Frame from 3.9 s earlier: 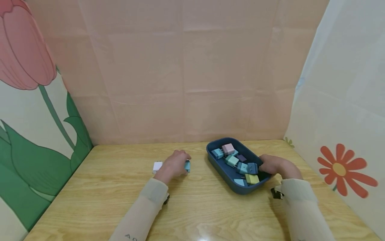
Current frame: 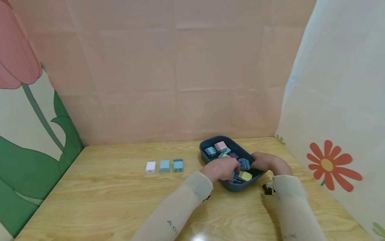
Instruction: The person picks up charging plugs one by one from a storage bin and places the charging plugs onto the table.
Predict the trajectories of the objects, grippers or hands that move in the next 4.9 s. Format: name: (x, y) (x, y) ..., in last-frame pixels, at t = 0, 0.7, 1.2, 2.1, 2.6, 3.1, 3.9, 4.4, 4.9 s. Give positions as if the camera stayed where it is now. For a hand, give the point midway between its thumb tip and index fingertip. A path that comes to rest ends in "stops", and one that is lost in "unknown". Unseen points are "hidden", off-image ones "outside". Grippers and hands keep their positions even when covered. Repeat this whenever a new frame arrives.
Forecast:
light blue charging plug with dark end: (236, 177) (236, 174) (236, 172) (234, 165) (220, 157) (208, 153) (196, 153) (197, 157) (200, 168)
left hand: (247, 178) (248, 177) (248, 175) (245, 166) (234, 157) (221, 152) (210, 153) (209, 154) (210, 168)

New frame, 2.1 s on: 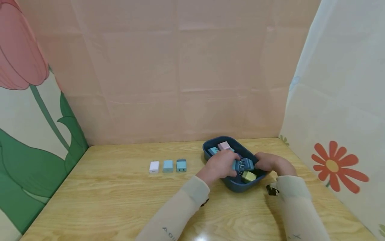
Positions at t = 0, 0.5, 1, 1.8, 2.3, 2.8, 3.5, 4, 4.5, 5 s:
light blue charging plug with dark end: (238, 165) (223, 157) (211, 153) (200, 153) (200, 157) (203, 169) (202, 171) (201, 168) (199, 165) (199, 164)
left hand: (248, 167) (237, 157) (224, 153) (213, 154) (212, 155) (213, 168) (212, 169) (209, 168) (204, 163) (207, 161)

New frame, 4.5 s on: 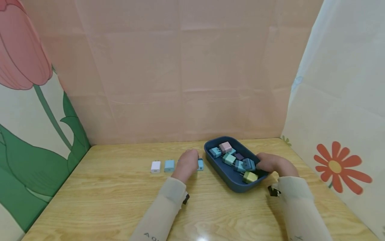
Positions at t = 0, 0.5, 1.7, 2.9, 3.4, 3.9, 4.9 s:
left hand: (206, 164) (209, 161) (211, 162) (216, 152) (231, 155) (244, 161) (244, 162)

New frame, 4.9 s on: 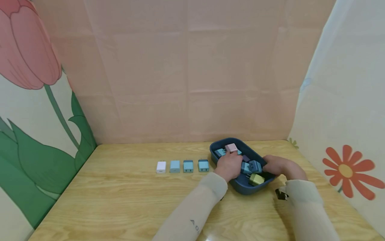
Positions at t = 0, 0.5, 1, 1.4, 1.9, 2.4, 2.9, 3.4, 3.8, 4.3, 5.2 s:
left hand: (251, 164) (249, 164) (250, 163) (249, 165) (246, 163) (246, 164) (247, 165) (247, 164) (247, 160) (248, 158) (219, 165)

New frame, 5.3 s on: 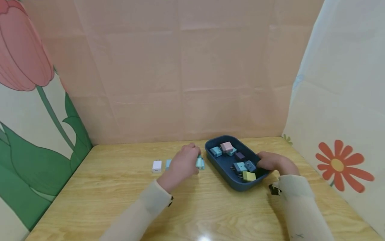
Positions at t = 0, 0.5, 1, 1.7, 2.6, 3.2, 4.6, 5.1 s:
mint green charging plug: (199, 163) (173, 169) (161, 173) (153, 179) (155, 184) stops
left hand: (208, 164) (182, 171) (170, 173) (163, 180) (164, 184) stops

